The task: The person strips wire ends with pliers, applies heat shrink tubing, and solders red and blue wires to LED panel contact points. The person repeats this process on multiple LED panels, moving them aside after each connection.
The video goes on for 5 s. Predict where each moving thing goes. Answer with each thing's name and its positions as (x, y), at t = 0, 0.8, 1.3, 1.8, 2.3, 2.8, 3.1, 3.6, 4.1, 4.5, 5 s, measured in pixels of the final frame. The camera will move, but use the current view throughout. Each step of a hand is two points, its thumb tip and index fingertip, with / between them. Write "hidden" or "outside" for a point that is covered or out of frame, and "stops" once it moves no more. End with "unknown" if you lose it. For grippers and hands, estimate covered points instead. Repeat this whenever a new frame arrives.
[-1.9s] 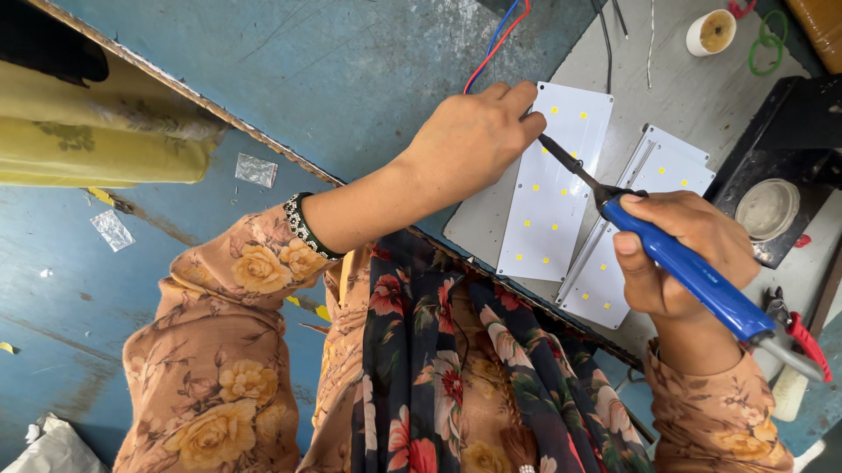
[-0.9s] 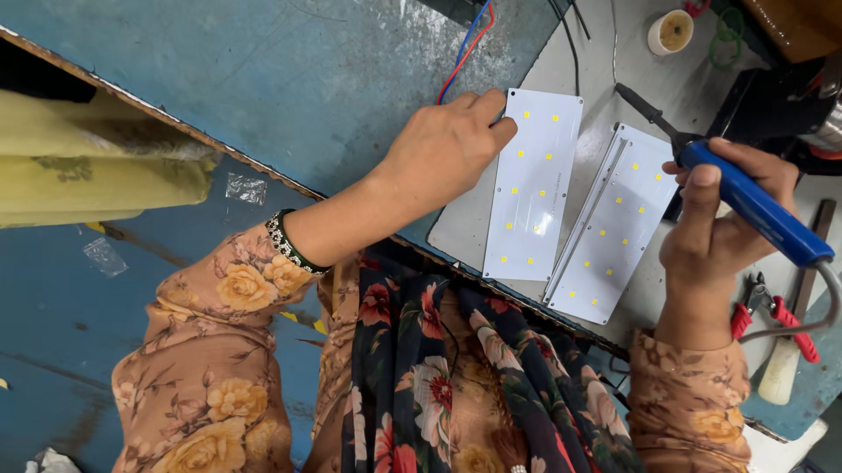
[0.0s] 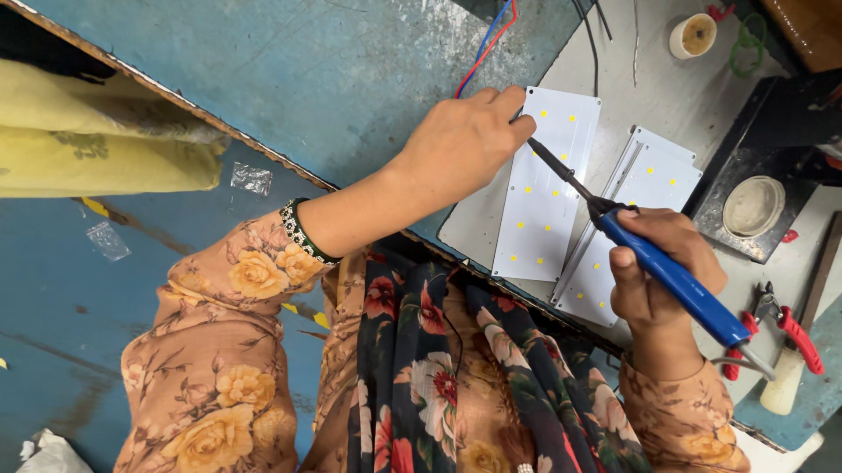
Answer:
blue soldering iron: (641, 250) (610, 257) (640, 255) (682, 259) (774, 286) outside outside outside outside outside outside
white LED panel: (546, 184) (546, 184) (546, 184) (546, 184) (546, 184) (546, 184) (546, 184) (515, 177) (281, 77) (270, 53) outside
left hand: (500, 140)/(510, 133) (500, 142)/(507, 133) (501, 138)/(507, 130) (499, 139)/(505, 133) (478, 119)/(499, 110) outside outside outside outside outside outside
right hand: (615, 244)/(635, 223) (576, 229)/(598, 213) (601, 221)/(621, 205) (652, 238)/(673, 222) (763, 288)/(773, 263) outside outside outside outside outside/(840, 289) outside

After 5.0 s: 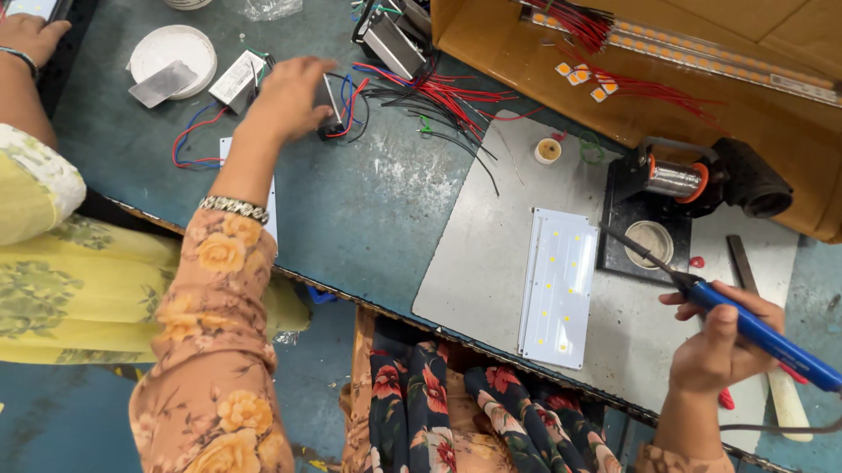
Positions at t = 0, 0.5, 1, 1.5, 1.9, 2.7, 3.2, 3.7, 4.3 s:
blue soldering iron: (721, 305) (735, 306) (765, 272) (746, 266) outside (746, 212) (748, 210) stops
grey metal LED driver with wires: (331, 102) (342, 112) (356, 153) (356, 147) (375, 187) (359, 192) (357, 206) (360, 203) (408, 196)
left hand: (320, 111)/(321, 63) (348, 142)/(346, 122) (374, 175)/(371, 146) (379, 147)/(341, 112) (368, 198)/(348, 160) (379, 236)/(367, 207) (402, 249)/(399, 241) (443, 272)/(447, 261) (457, 274)/(458, 269)
right hand: (724, 307)/(717, 299) (745, 313)/(733, 299) (812, 322)/(758, 312) (784, 317)/(742, 314) outside/(841, 319) (728, 235)/(728, 234) (503, 292)/(496, 275) (491, 268)/(483, 262) (577, 309)/(581, 295)

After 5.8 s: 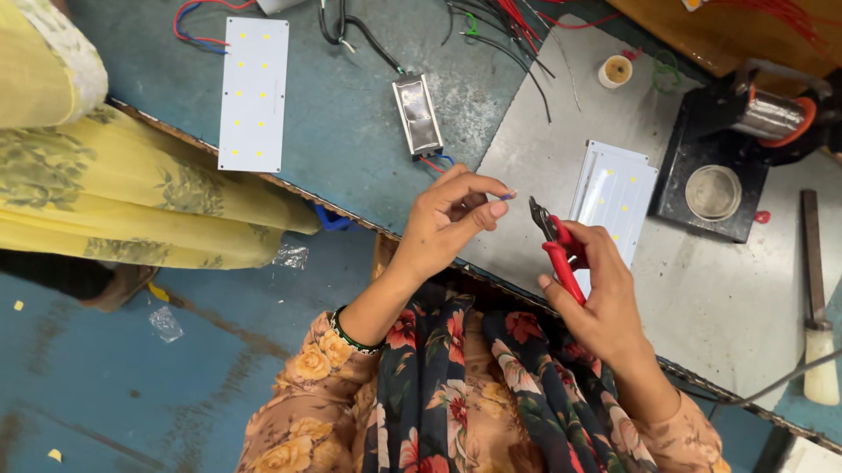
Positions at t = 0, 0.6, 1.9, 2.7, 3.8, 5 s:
grey metal LED driver with wires: (417, 116) (418, 112) (414, 116) (408, 124) (391, 132) (412, 143)
red-handled cutting pliers: (560, 250) (552, 254) (539, 249) (546, 248) (704, 287) (732, 272)
left hand: (503, 210)/(508, 196) (505, 213)/(512, 202) (498, 206)/(502, 194) (499, 214)/(508, 204) (497, 220)/(502, 208) (514, 197)/(514, 181)
right hand: (547, 281)/(561, 230) (546, 289)/(535, 242) (532, 279)/(542, 227) (545, 268)/(550, 225) (669, 302)/(727, 286) (534, 207)/(537, 185)

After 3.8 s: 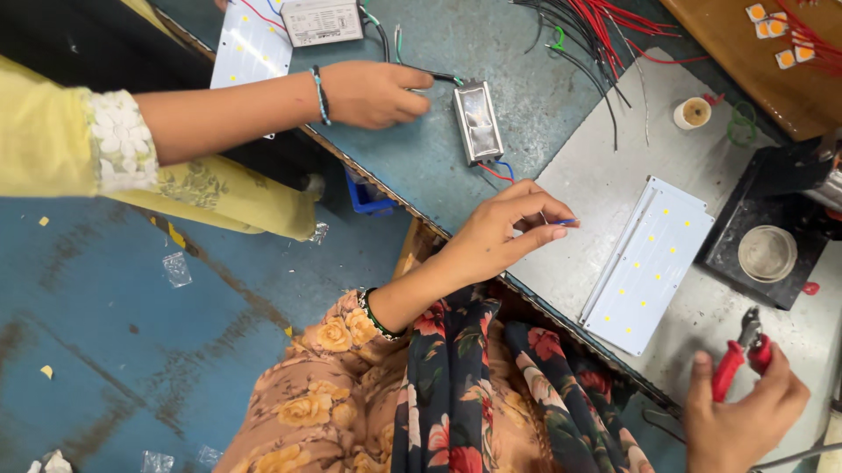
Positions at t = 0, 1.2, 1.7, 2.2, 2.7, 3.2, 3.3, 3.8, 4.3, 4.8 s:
grey metal LED driver with wires: (478, 122) (496, 137) (522, 135) (519, 138) (513, 139) (515, 138) (512, 138) (523, 138) (521, 138) (512, 137)
red-handled cutting pliers: (742, 352) (776, 344) stops
small white flux cup: (692, 113) (692, 113) (692, 113) (692, 113) (692, 113) (692, 113) (692, 113) (692, 113) (712, 116) (655, 217)
left hand: (560, 233)/(568, 223) (584, 215)/(586, 200) (617, 228)/(627, 218) (617, 233)/(615, 237) (609, 241)/(602, 251) (607, 238)/(604, 247) (606, 237)/(603, 246) (609, 229)/(616, 221) (594, 214)/(591, 204) (602, 218)/(601, 209)
right hand: (696, 359)/(762, 358) (598, 230)/(608, 210) (633, 228)/(632, 226) (675, 229)/(663, 225) (626, 248)/(626, 240) (672, 251)/(669, 240) (642, 255)/(641, 237) (664, 176)/(712, 148) (693, 129)/(727, 116) (624, 229)/(669, 209)

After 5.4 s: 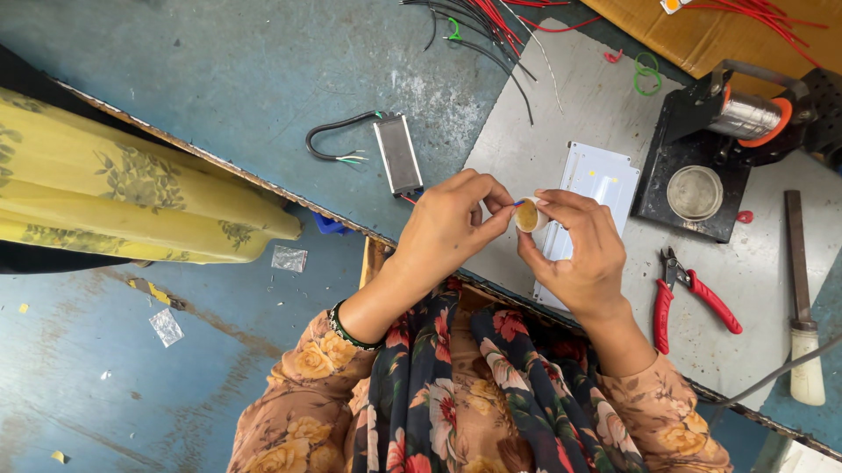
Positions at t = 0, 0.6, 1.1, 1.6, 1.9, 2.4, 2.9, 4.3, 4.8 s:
grey metal LED driver with wires: (397, 155) (400, 154) (401, 153) (403, 153) (402, 155) (405, 151) (401, 152) (401, 172) (401, 172)
small white flux cup: (530, 215) (533, 213) (527, 218) (530, 218) (567, 189) (634, 88) stops
silver solder wire strand: (543, 55) (543, 55) (543, 55) (543, 55) (543, 55) (543, 55) (543, 55) (547, 72) (550, 77)
left hand: (512, 212)/(505, 202) (502, 214)/(502, 196) (500, 219)/(493, 192) (500, 219)/(489, 187) (498, 218)/(493, 195) (505, 201)/(491, 190) (512, 221)/(500, 193) (540, 35)/(529, 35) (544, 73)/(544, 65)
right hand: (525, 227)/(544, 204) (524, 227)/(550, 202) (524, 228)/(543, 215) (524, 230)/(543, 217) (550, 205)/(581, 176) (653, 157)/(674, 144) (833, 199)/outside outside/(824, 338) outside

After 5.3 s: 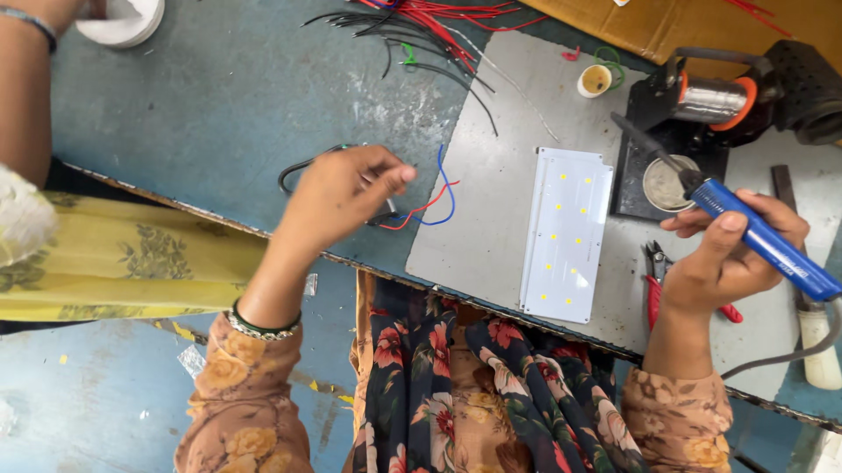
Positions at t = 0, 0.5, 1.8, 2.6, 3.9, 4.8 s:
blue soldering iron: (730, 213) (701, 216) (708, 200) (676, 205) (676, 194) (704, 249)
grey metal LED driver with wires: (372, 191) (355, 178) (362, 179) (390, 181) (396, 180) (378, 195)
left hand: (415, 166)/(402, 170) (469, 191)/(478, 194) (394, 104)/(394, 102) (547, 116)/(540, 111) (549, 117)/(545, 112) (519, 199)/(515, 193)
right hand: (735, 219)/(744, 203) (705, 212)/(714, 200) (687, 197)/(690, 187) (668, 207)/(676, 200) (686, 195)/(683, 189) (760, 276)/(726, 255)

